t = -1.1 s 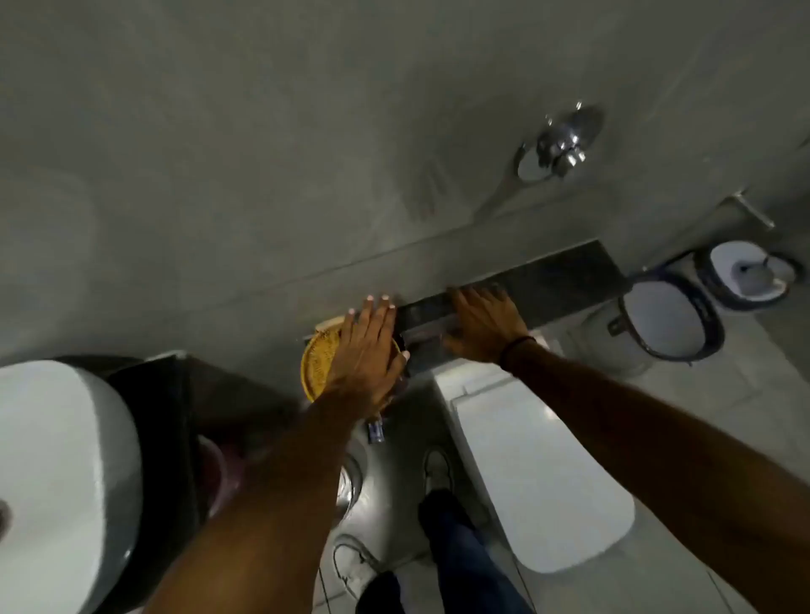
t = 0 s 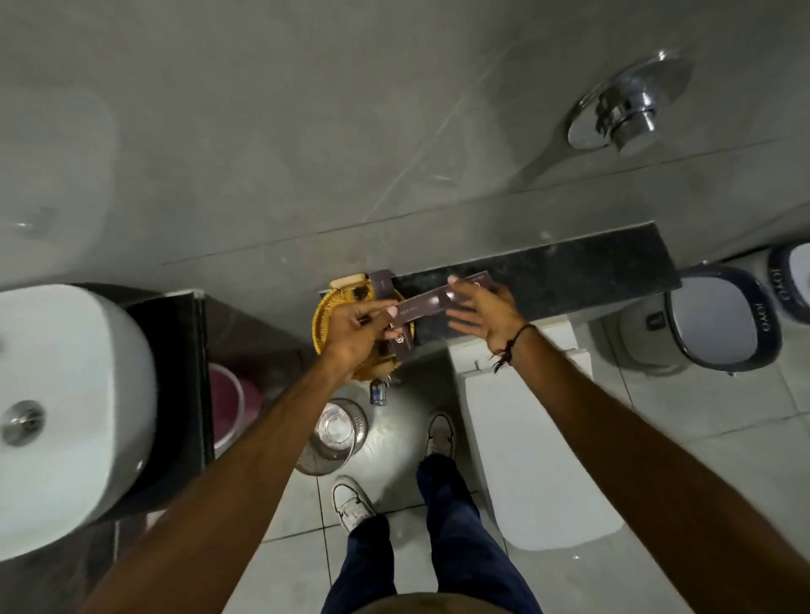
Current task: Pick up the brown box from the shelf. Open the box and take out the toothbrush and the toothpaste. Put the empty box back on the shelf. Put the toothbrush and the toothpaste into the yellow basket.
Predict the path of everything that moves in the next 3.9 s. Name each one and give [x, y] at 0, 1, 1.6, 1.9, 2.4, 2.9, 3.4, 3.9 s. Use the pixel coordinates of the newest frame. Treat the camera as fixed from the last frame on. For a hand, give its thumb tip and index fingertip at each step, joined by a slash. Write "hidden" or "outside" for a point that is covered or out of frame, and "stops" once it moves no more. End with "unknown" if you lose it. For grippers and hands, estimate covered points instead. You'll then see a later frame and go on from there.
long brown box: [438, 300] [359, 227] [414, 294] [367, 373] [326, 431] [326, 431] [326, 431] hidden
white toothbrush: hidden [291, 342] [259, 308] [253, 315] [257, 336] [306, 339] [352, 318] [348, 329]
small toothpaste tube with red cap: hidden [283, 348] [221, 327] [213, 334] [219, 353] [282, 339] [324, 334] [341, 328]
left hand: [392, 314]/[393, 304] [274, 324]/[296, 334] [204, 306]/[212, 346] [196, 314]/[205, 353] [197, 327]/[206, 372] [271, 329]/[274, 352] [325, 340]/[321, 337] [342, 327]/[327, 330]
right hand: [445, 282]/[456, 286] [266, 267]/[320, 186] [354, 304]/[366, 307] [279, 415]/[308, 401] [292, 382]/[286, 383] [332, 328]/[329, 328] [364, 342]/[366, 340] [354, 337]/[365, 334]

